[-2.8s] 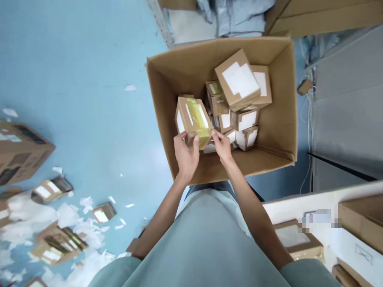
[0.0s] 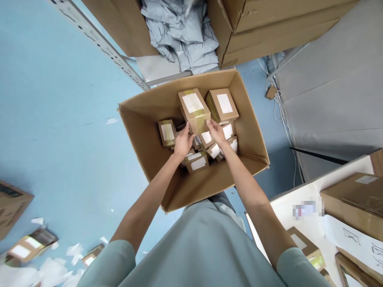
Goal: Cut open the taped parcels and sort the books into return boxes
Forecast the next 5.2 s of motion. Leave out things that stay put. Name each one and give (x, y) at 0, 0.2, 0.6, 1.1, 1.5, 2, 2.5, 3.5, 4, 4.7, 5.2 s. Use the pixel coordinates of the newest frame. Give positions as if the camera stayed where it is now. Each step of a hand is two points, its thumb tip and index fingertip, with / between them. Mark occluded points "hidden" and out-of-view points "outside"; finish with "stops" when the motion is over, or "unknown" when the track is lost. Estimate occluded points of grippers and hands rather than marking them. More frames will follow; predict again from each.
taped cardboard parcel with several white labels: (222, 106) (222, 106) (222, 106) (222, 106) (222, 106) (222, 106) (222, 106) (218, 112) (216, 128) (316, 253) (303, 257)
yellow-taped parcel with large white label: (194, 110) (193, 122) (220, 169) (298, 236) (305, 267) stops
brown parcel with shiny clear tape: (327, 279) (327, 279) (327, 279) (327, 279) (327, 279) (327, 279) (327, 279) (327, 279) (327, 279) (327, 279) outside

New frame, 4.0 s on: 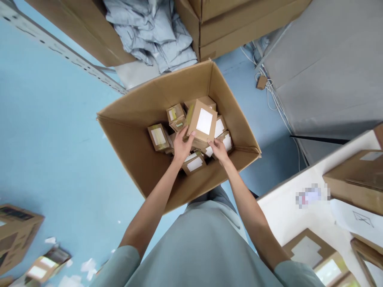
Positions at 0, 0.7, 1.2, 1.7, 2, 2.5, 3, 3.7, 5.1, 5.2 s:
taped cardboard parcel with several white labels: (201, 124) (320, 239) (311, 245) (313, 235) (323, 238) (330, 238) (325, 239) (312, 257) (297, 254) (296, 252)
parcel with wide yellow tape stripe: (347, 282) (347, 282) (347, 282) outside outside outside stops
yellow-taped parcel with large white label: (317, 259) (317, 259) (317, 259) (325, 262) (334, 264) (350, 271) stops
brown parcel with shiny clear tape: (338, 276) (338, 276) outside outside outside outside outside stops
left hand: (194, 131)/(190, 125) (323, 265)/(321, 251) (314, 272)/(312, 249) (315, 250)/(315, 233) (326, 251)/(327, 236) (337, 258)/(334, 239) (330, 266)/(311, 245) (302, 252)/(294, 242) (294, 258)/(285, 239) (290, 264)/(284, 241)
right hand: (207, 138)/(205, 138) (325, 284)/(320, 264) outside outside outside outside outside/(347, 279) outside/(328, 271) outside/(302, 268) (307, 285)/(296, 267)

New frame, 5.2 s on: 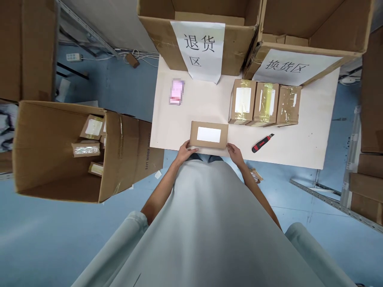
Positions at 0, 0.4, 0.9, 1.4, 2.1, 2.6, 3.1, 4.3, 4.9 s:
taped cardboard parcel with several white labels: (209, 136) (210, 135) (205, 137) (207, 138) (200, 134) (204, 138) (194, 135) (209, 133) (209, 133)
parcel with wide yellow tape stripe: (266, 104) (266, 104) (266, 104) (266, 104) (266, 104) (266, 104) (266, 104) (266, 102) (274, 90)
yellow-taped parcel with large white label: (242, 102) (242, 102) (242, 102) (242, 102) (242, 102) (242, 102) (242, 102) (242, 101) (250, 90)
brown parcel with shiny clear tape: (288, 105) (288, 105) (288, 105) (288, 105) (288, 105) (288, 105) (288, 105) (289, 102) (298, 92)
left hand: (198, 148)/(193, 139) (194, 145)/(192, 140) (187, 137)/(187, 136) (188, 149)/(188, 134) (180, 137)/(184, 133) (186, 154)/(195, 145) (177, 138)/(179, 136) (236, 115)/(230, 107) (216, 116)/(212, 107)
right hand: (226, 146)/(225, 143) (225, 149)/(225, 143) (223, 137)/(223, 138) (216, 151)/(223, 140) (216, 139)/(220, 140) (226, 140)/(226, 145) (208, 139)/(212, 140) (282, 119)/(289, 117) (265, 135)/(278, 137)

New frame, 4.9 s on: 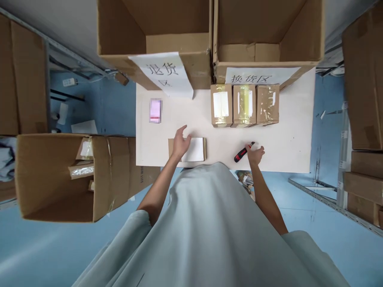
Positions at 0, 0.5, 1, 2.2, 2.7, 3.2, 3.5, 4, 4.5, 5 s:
taped cardboard parcel with several white labels: (188, 149) (188, 149) (185, 150) (179, 147) (180, 147) (181, 147) (182, 146) (186, 145) stops
red and black utility knife: (243, 152) (221, 152) (209, 149) (174, 151) (175, 149) (174, 149) (175, 148) (212, 146) (218, 144) (216, 146)
left hand: (191, 134)/(187, 125) (168, 142)/(170, 143) unknown
right hand: (246, 144)/(261, 145) (221, 148)/(221, 149) (206, 142)/(209, 147) (172, 153)/(180, 150) (172, 152)/(179, 149) (175, 151)/(178, 148) (177, 148)/(179, 148) (214, 146)/(212, 145) (216, 146)/(217, 145) (214, 144)/(213, 146)

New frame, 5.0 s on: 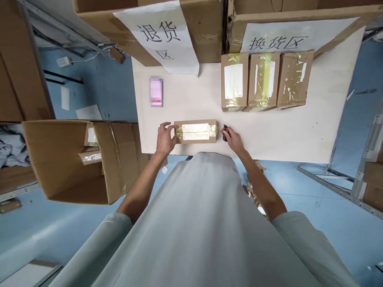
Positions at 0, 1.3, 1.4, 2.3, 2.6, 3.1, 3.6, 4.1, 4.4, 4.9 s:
red and black utility knife: (226, 133) (198, 142) (197, 143) (182, 144) (183, 148) (185, 154) (185, 153) (183, 149) (213, 150) (215, 146)
left hand: (178, 135)/(178, 128) (182, 143)/(180, 123) (178, 130)/(180, 123) (180, 129)/(181, 127) (181, 131)/(182, 128) (181, 134)/(181, 130) (181, 132)/(182, 128) (185, 129)/(186, 126) (193, 133)/(197, 128) (208, 141)/(214, 136)
right hand: (224, 131)/(221, 133) (192, 143)/(197, 142) (190, 145)/(196, 140) (177, 147)/(185, 138) (179, 152)/(186, 145) (185, 160)/(190, 150) (188, 162)/(189, 150) (194, 156)/(187, 145) (211, 154)/(212, 142) (214, 149)/(215, 141)

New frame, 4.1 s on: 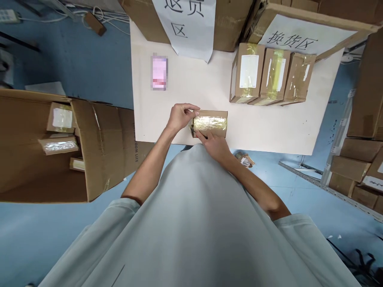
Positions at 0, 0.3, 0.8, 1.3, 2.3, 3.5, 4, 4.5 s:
taped cardboard parcel with several white labels: (210, 124) (212, 123) (209, 122) (209, 121) (191, 123) (208, 123) stops
red and black utility knife: (195, 133) (228, 135) (230, 131) (227, 129) (226, 130) (209, 127) (202, 126) (237, 130)
left hand: (198, 113)/(199, 110) (210, 117)/(213, 112) (224, 126)/(228, 122) (224, 127)/(229, 122) (188, 131)/(187, 121) (191, 126)/(191, 120) stops
right hand: (208, 140)/(198, 130) (227, 138)/(226, 127) (231, 133)/(229, 126) (228, 134)/(231, 126) (225, 124)/(223, 126) (208, 126)/(207, 121) (202, 127)/(198, 123) (239, 131)/(233, 128)

